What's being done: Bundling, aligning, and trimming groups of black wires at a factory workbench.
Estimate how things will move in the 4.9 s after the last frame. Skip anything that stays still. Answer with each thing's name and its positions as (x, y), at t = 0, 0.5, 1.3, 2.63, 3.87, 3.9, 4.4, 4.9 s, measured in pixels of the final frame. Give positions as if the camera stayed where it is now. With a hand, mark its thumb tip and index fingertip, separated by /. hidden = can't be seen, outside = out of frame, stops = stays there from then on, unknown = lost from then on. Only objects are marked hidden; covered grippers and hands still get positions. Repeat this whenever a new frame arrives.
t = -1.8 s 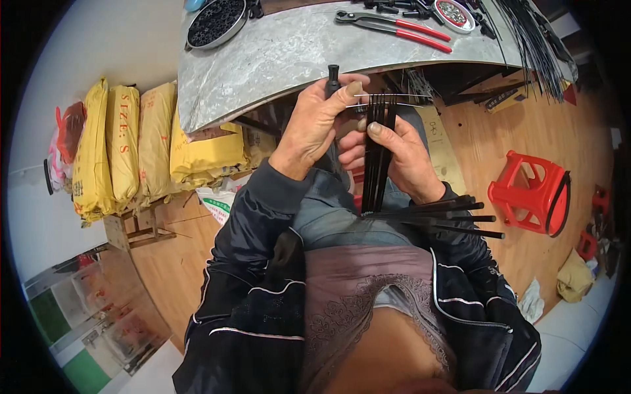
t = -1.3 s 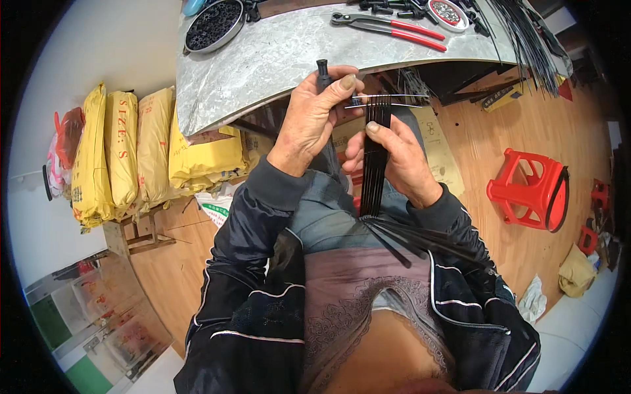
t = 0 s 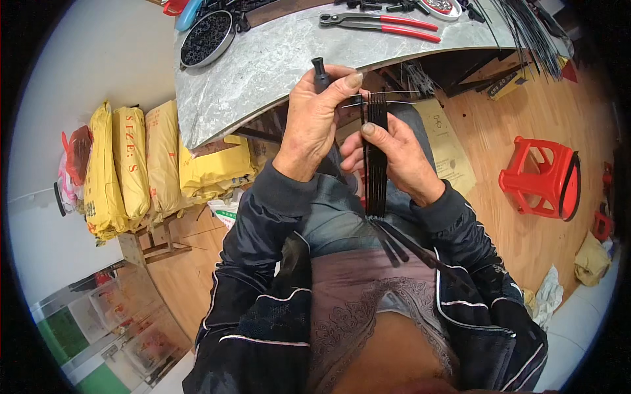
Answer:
black plastic umbrella runner: (321, 78) (306, 83) (322, 103) (292, 84) (343, 73) (342, 73) (345, 76) (341, 78)
left hand: (355, 77)/(351, 74) (342, 78)/(342, 78) (345, 107)/(344, 95) (255, 56)/(309, 65) (345, 65)/(354, 54) (344, 65)/(353, 55) (342, 72)/(352, 62) (325, 68)/(346, 65)
right hand: (369, 121)/(353, 118) (362, 124)/(357, 113) (354, 132)/(348, 133) (343, 132)/(340, 105) (355, 124)/(351, 120) (355, 124)/(352, 120) (356, 121)/(353, 121) (354, 121)/(348, 117)

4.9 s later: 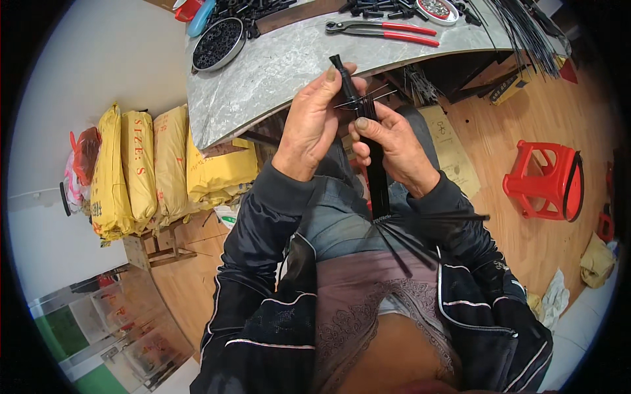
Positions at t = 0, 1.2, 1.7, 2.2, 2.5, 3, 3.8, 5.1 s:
bundle of black umbrella ribs: (377, 165) (374, 165) (373, 167) (377, 168) (377, 163) (376, 150) (371, 152) (366, 147)
black plastic umbrella runner: (346, 81) (352, 84) (349, 82) (355, 84) (357, 78) (372, 63) (361, 68) (358, 72)
left hand: (332, 70)/(351, 69) (356, 114)/(359, 91) (353, 115)/(358, 95) (362, 117)/(366, 93) (353, 107)/(350, 84) (378, 100)/(366, 82) (369, 102)/(360, 85) (370, 100)/(367, 87)
right hand: (359, 120)/(353, 118) (366, 125)/(355, 130) (360, 130)/(356, 126) (369, 125)/(350, 110) (370, 119)/(355, 114) (371, 107)/(365, 95) (369, 120)/(381, 125) (366, 117)/(374, 128)

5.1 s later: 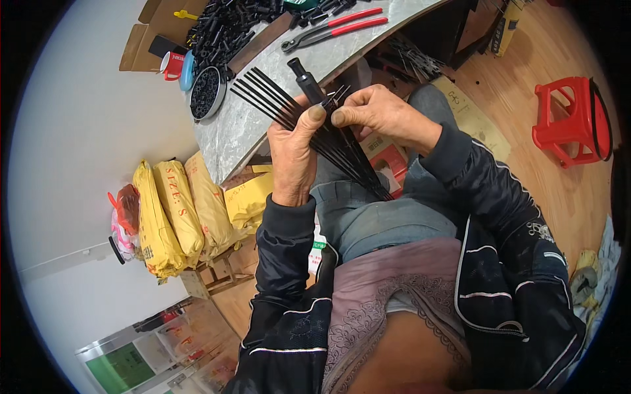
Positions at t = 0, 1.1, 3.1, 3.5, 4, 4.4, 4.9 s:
bundle of black umbrella ribs: (340, 148) (328, 145) (316, 150) (320, 149) (324, 147) (323, 150) (321, 154)
black plastic umbrella runner: (308, 84) (295, 83) (278, 94) (281, 91) (289, 87) (293, 91) (293, 94)
red-handled pincers: (330, 30) (330, 30) (372, 96) (374, 90) (388, 137) (389, 144) (390, 156)
left hand: (320, 107)/(320, 94) (287, 99)/(319, 93) (281, 111)/(315, 107) (285, 108)/(317, 105) (291, 105)/(323, 103) (283, 110)/(329, 112) (287, 114)/(331, 119)
right hand: (333, 120)/(349, 126) (310, 119)/(309, 97) (397, 107)/(390, 92) (417, 94)/(392, 76) (406, 157)/(404, 142) (394, 154)/(404, 162) (406, 166)/(410, 177)

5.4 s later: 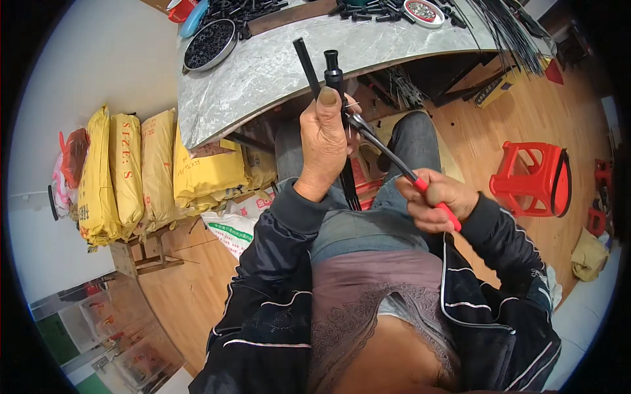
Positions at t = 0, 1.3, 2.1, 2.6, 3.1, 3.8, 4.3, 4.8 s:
bundle of black umbrella ribs: (338, 144) (342, 142) (336, 138) (340, 136) (337, 132) (350, 137) (350, 142) (348, 142)
black plastic umbrella runner: (333, 75) (339, 70) (323, 69) (331, 67) (329, 69) (350, 78) stops
red-handled pincers: (402, 167) (406, 134) (400, 100) (402, 140) (401, 144) (416, 153) (415, 160) (415, 158)
left hand: (327, 90)/(358, 112) (333, 83)/(359, 106) (330, 85)/(346, 101) (350, 77)/(349, 100) (324, 74)/(355, 99) (345, 93)/(367, 112) (350, 97)/(367, 112) (347, 99)/(365, 113)
right hand: (414, 195)/(411, 196) (415, 164)/(435, 168) (437, 110)/(435, 92) (408, 165)/(414, 150) (419, 162)/(411, 161) (443, 185)/(438, 175) (438, 206)/(434, 197) (439, 207)/(436, 192)

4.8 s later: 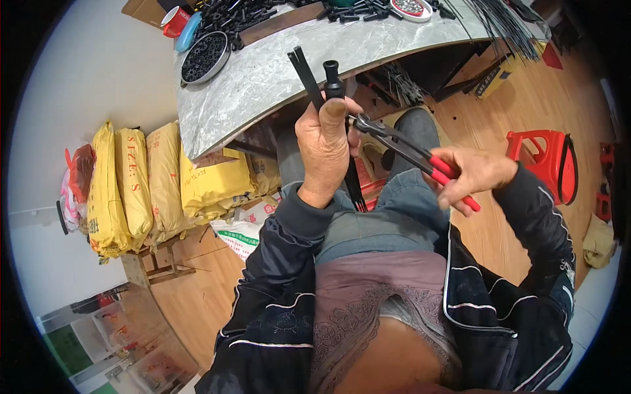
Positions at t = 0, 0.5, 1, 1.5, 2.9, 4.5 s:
bundle of black umbrella ribs: (339, 144) (337, 140) (337, 138) (328, 131) (335, 122) (347, 139)
black plastic umbrella runner: (333, 84) (333, 80) (333, 76) (316, 74) (327, 72) (339, 79)
red-handled pincers: (411, 155) (398, 159) (394, 156) (415, 71) outside (384, 62)
left hand: (332, 101)/(356, 113) (321, 95)/(359, 112) (320, 87)/(362, 113) (305, 79)/(341, 98) (317, 77)/(349, 94) (337, 93)/(358, 96)
right hand: (438, 202)/(434, 187) (414, 183)/(394, 190) (397, 174)/(398, 195) (425, 78)/(430, 68) outside (358, 73)/(352, 87)

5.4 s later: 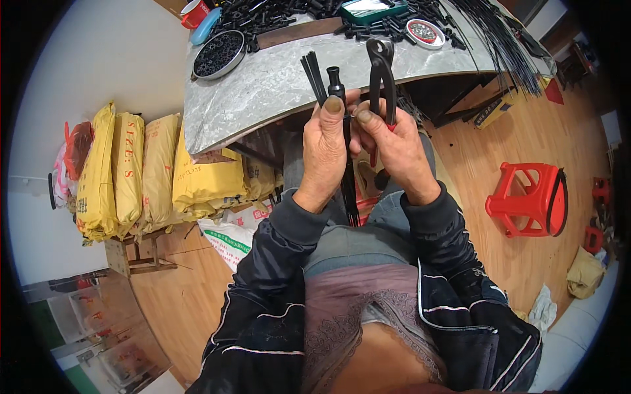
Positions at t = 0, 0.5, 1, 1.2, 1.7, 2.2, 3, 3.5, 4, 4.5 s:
bundle of black umbrella ribs: (344, 153) (342, 152) (344, 153) (337, 154) (332, 151) (330, 150) (332, 151) (327, 152) (331, 149) (331, 149)
red-handled pincers: (382, 93) (378, 92) (385, 93) (393, 95) (397, 169) (390, 172) (397, 167) (394, 166) (404, 164) (399, 152)
left hand: (330, 96)/(357, 100) (330, 97)/(357, 101) (339, 97)/(368, 107) (324, 91)/(363, 110) (322, 91)/(357, 122) (319, 91)/(356, 122) (317, 89)/(356, 119) (310, 90)/(353, 122) (316, 88)/(354, 119) (316, 91)/(348, 112)
right hand: (361, 111)/(352, 117) (356, 111)/(350, 117) (359, 111)/(355, 117) (376, 110)/(364, 106) (390, 184)/(380, 178) (385, 182)/(368, 182) (388, 172)/(373, 165) (380, 177)/(378, 182) (395, 171)/(382, 171) (380, 157)/(379, 149)

